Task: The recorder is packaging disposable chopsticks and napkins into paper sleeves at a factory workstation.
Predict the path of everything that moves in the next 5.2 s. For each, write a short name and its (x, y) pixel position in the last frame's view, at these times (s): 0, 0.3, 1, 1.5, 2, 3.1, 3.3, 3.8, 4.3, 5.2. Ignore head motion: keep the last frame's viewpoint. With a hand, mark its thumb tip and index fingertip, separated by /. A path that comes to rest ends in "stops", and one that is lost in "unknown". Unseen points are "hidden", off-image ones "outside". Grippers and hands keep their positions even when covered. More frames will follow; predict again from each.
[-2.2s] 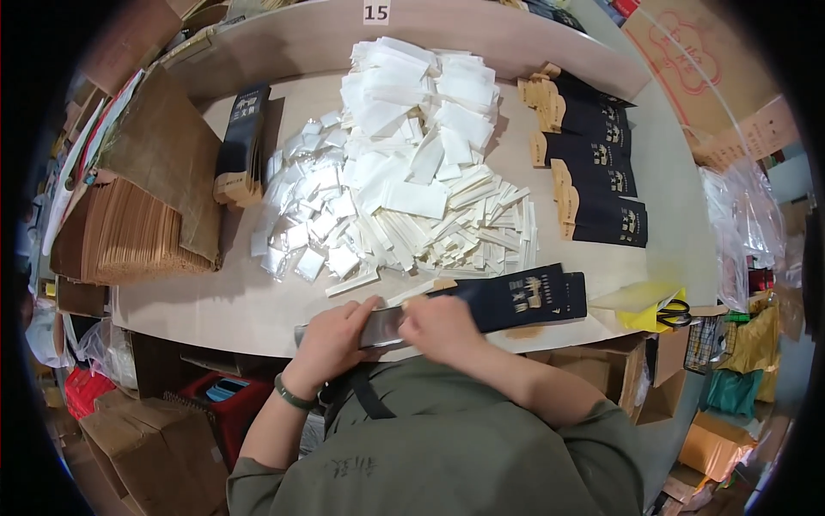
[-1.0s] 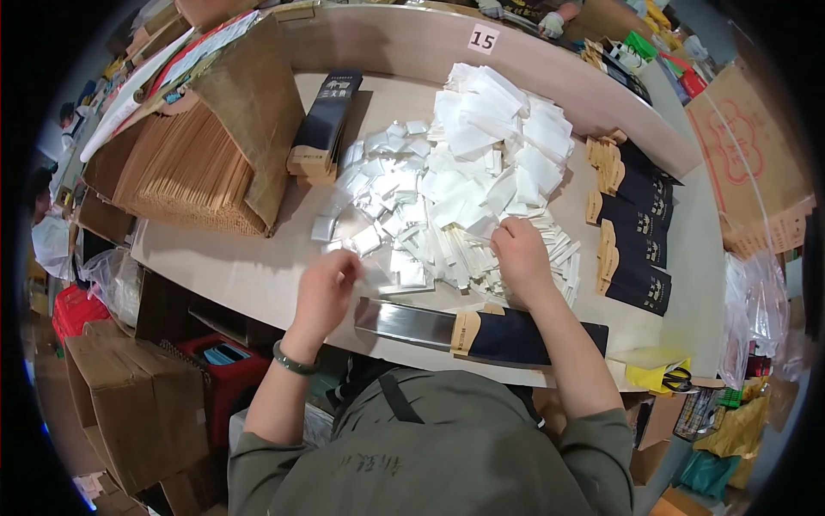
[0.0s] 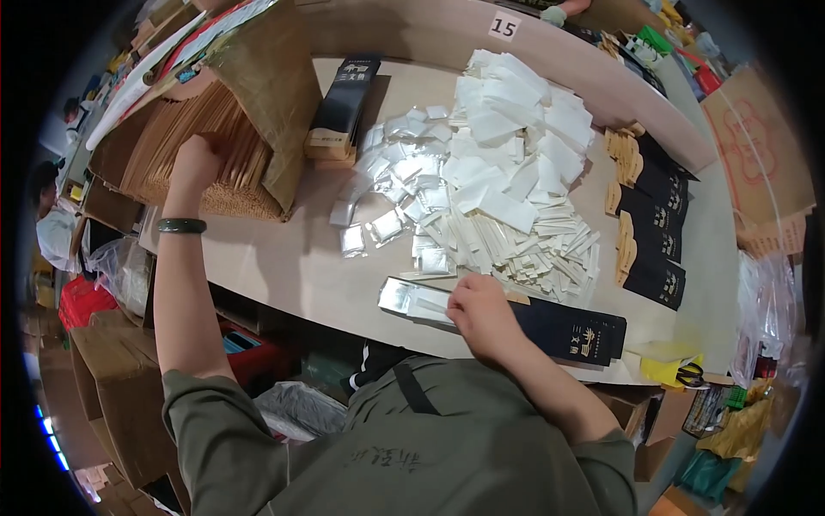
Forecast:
metal scoop: (419, 302) (419, 302) (419, 302) (419, 302) (452, 270) (421, 316) stops
black and tan paper sleeve: (554, 333) (556, 333) (555, 333) (555, 334) (657, 276) (652, 269) stops
folded white napkin: (508, 210) (508, 210) (508, 210) (508, 210) (508, 210) (508, 210) (508, 210) (501, 207) (501, 243) (418, 316)
small clear-wrapped packet: (352, 240) (352, 240) (352, 240) (352, 240) (352, 240) (348, 243) (348, 243) (370, 259) (397, 278) hidden
left hand: (223, 148)/(220, 142) (218, 148)/(219, 143) (346, 292)/(346, 288) (459, 317)/(458, 292) (421, 318)/(410, 299) (388, 283)/(378, 246) (357, 253)/(341, 226) (362, 246)/(363, 236) (377, 285)/(401, 260) (223, 151)/(222, 147)
right hand: (451, 316)/(453, 308) (462, 315)/(463, 300) (481, 343)/(490, 324) (476, 335)/(479, 306) (581, 277)/(593, 281) (541, 281)/(546, 280) (566, 277)/(574, 274) (517, 225)/(518, 222) (516, 253)/(516, 245) (438, 333)/(436, 319)

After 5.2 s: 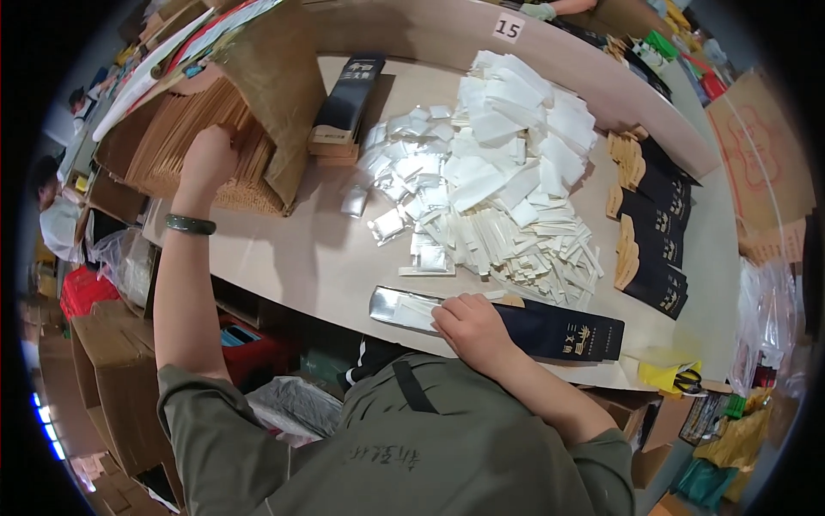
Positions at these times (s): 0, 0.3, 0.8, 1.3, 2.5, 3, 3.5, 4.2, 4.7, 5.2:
metal scoop: (407, 310) (407, 310) (407, 310) (447, 302) (434, 321) (411, 311) stops
black and tan paper sleeve: (541, 330) (554, 331) (540, 339) (556, 335) (649, 296) stops
black and tan paper sleeve: hidden hidden hidden hidden (580, 327) (540, 328) (540, 328) (540, 328) (550, 327) (551, 321)
pair of wooden chopsticks: hidden (188, 145) (439, 307) hidden hidden hidden hidden hidden hidden hidden
folded white napkin: hidden hidden hidden hidden hidden (471, 184) (470, 176) (420, 310) (430, 311) (430, 311)
left hand: (231, 140)/(231, 137) (197, 194)/(204, 200) (414, 307)/(417, 299) (446, 314)/(450, 278) (411, 348)/(419, 298) (383, 228)/(372, 218) (411, 305)/(403, 284) (241, 146)/(238, 136) (241, 133)/(236, 128) (313, 285)/(317, 281)
right hand: (438, 330)/(436, 316) (466, 332)/(471, 319) (461, 347)/(471, 328) (477, 337)/(473, 314) (473, 316)/(481, 319) (585, 268)/(589, 267) (487, 196)/(486, 190) (438, 314)/(435, 301) (482, 324)/(482, 312) (471, 346)/(480, 322)

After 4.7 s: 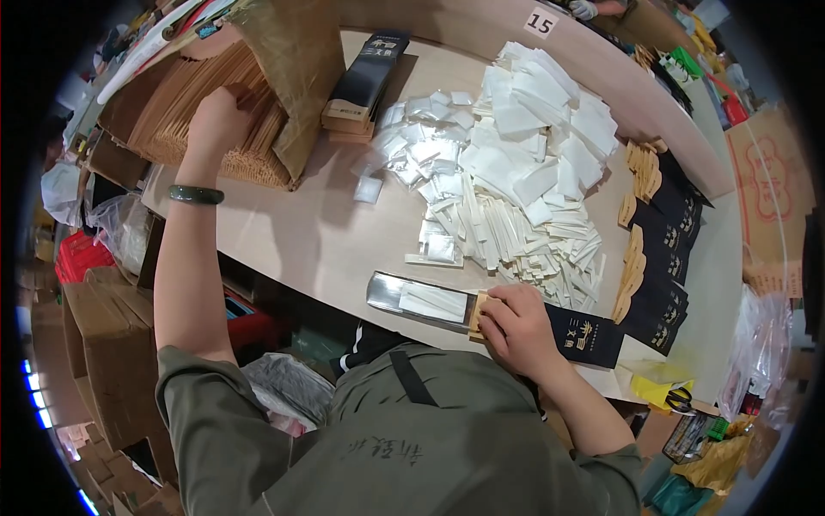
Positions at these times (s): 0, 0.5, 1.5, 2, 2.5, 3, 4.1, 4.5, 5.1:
metal scoop: (418, 302) (418, 302) (437, 301) (540, 369) (451, 314) (420, 291) stops
black and tan paper sleeve: (557, 332) (554, 327) (550, 333) (651, 309) stops
black and tan paper sleeve: hidden hidden hidden (594, 334) (579, 330) (542, 330) stops
folded white napkin: hidden hidden hidden hidden hidden hidden (487, 208) (480, 203) (422, 283)
small clear-wrapped packet: (367, 190) (367, 190) (367, 190) (367, 190) (367, 190) (370, 186) (420, 291) (420, 291) hidden
left hand: (252, 102)/(247, 97) (314, 265)/(319, 262) (427, 310)/(435, 273) (475, 376)/(507, 338) (409, 326)/(423, 285) (372, 200)/(358, 188) (258, 125)/(250, 110) (229, 118)/(232, 113) (246, 221)/(254, 218)
right hand: (485, 320)/(486, 308) (472, 341)/(483, 318) (467, 339)/(466, 314) (504, 345)/(516, 324) (497, 308)/(505, 318) (575, 291)/(582, 288) (520, 217)/(521, 216) (495, 218)/(499, 217) (432, 305)/(438, 301)

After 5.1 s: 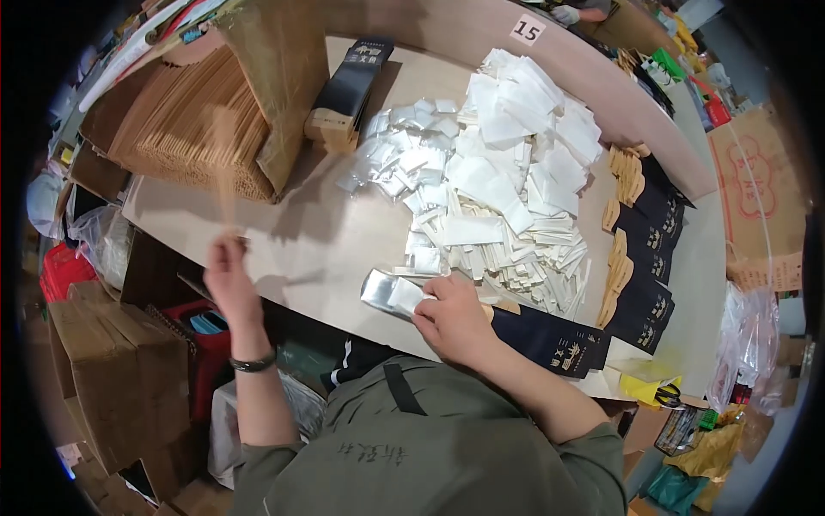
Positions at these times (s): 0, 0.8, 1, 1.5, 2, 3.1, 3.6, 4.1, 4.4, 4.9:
metal scoop: (394, 295) (394, 295) (394, 295) (457, 321) (495, 324) (426, 312) stops
black and tan paper sleeve: (535, 339) (536, 346) (538, 341) (579, 329) (637, 313) stops
black and tan paper sleeve: hidden hidden hidden hidden (592, 349) (533, 348) stops
pair of wooden chopsticks: (226, 174) (439, 305) (427, 296) hidden hidden hidden hidden hidden hidden hidden
folded white napkin: (472, 231) (472, 231) (472, 231) (472, 231) (472, 231) (472, 231) (472, 231) (472, 231) (476, 232) (417, 311)
small clear-wrapped packet: hidden hidden hidden hidden hidden (353, 183) (350, 188) (423, 313) (422, 311) hidden
left hand: (229, 238)/(237, 234) (412, 302)/(411, 296) (407, 290)/(409, 280) (409, 325)/(408, 297) (437, 356)/(435, 331) (353, 212)/(347, 201) (347, 201)/(333, 196) (403, 306)/(402, 281) (223, 127)/(217, 116) (208, 115)/(213, 105)
right hand: (421, 318)/(426, 314) (456, 348)/(467, 328) (460, 343)/(472, 321) (507, 325)/(513, 322) (484, 345)/(495, 321) (566, 297)/(574, 296) (568, 290)/(577, 302) (557, 303)/(563, 300) (523, 259)/(521, 253) (434, 312)/(436, 307)

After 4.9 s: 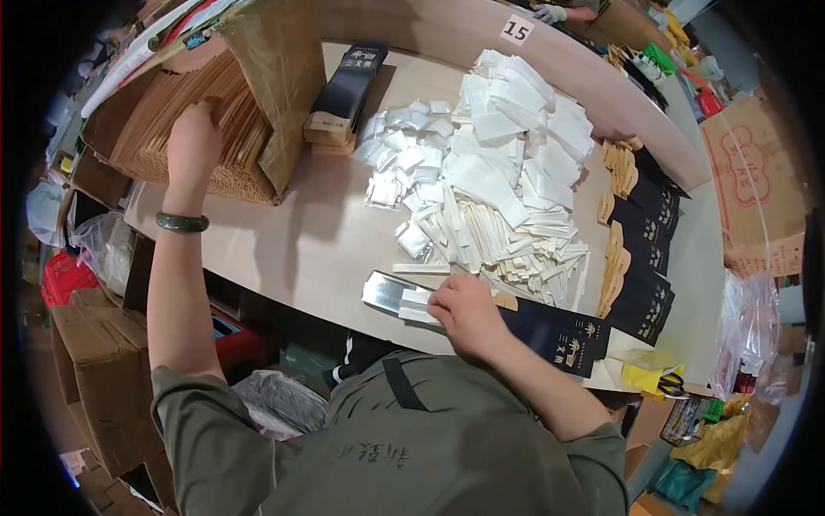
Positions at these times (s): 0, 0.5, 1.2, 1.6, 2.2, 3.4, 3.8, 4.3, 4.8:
metal scoop: (400, 298) (400, 298) (400, 298) (464, 276) (465, 300) (435, 317) stops
black and tan paper sleeve: (541, 335) (549, 335) (548, 339) (645, 300) (636, 304) stops
black and tan paper sleeve: hidden hidden hidden (549, 330) (559, 331) (533, 334) (533, 334) (533, 334) (550, 328)
folded white napkin: hidden hidden hidden hidden hidden (493, 192) (469, 253) (414, 309) (421, 309)
small clear-wrapped packet: hidden hidden hidden (414, 242) (414, 242) (423, 323) (426, 314) hidden hidden
left hand: (211, 118)/(215, 109) (346, 301)/(347, 300) (459, 326)/(462, 300) (424, 318)/(415, 296) (414, 325)/(415, 285) (403, 309)/(395, 301) (425, 321)/(415, 300) (225, 128)/(222, 119) (233, 236)/(239, 237)
right hand: (435, 306)/(436, 302) (456, 330)/(469, 316) (464, 343)/(470, 317) (558, 295)/(569, 291) (482, 322)/(495, 328) (506, 221)/(510, 219) (485, 277)/(487, 273) (436, 321)/(440, 316) (466, 330)/(474, 316)

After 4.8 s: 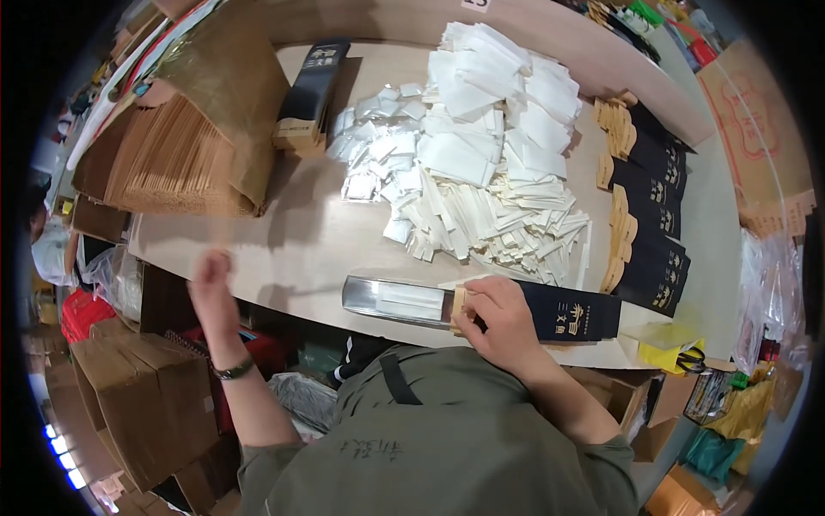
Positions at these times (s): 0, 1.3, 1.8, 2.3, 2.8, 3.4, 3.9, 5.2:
metal scoop: (397, 301) (435, 252) (513, 304) (443, 284) (414, 300) stops
black and tan paper sleeve: (541, 313) (654, 281) stops
black and tan paper sleeve: hidden (523, 313) (569, 316) (568, 306) (526, 309) stops
paper-wrapped toothpick: hidden hidden hidden hidden (570, 246) (599, 240) (542, 219) hidden
left hand: (224, 250)/(230, 250) (405, 317)/(397, 292) (460, 363)/(482, 331) (400, 314)/(399, 276) (390, 390)/(414, 377) (353, 209)/(360, 172) (354, 182)/(355, 166) (410, 309)/(398, 288)
right hand: (462, 317)/(468, 303) (568, 276)/(579, 267) (505, 344)/(509, 308) (487, 296)/(494, 299) (551, 270)/(561, 272) (582, 264)/(592, 252) (550, 231)/(553, 218) (476, 166)/(480, 165)

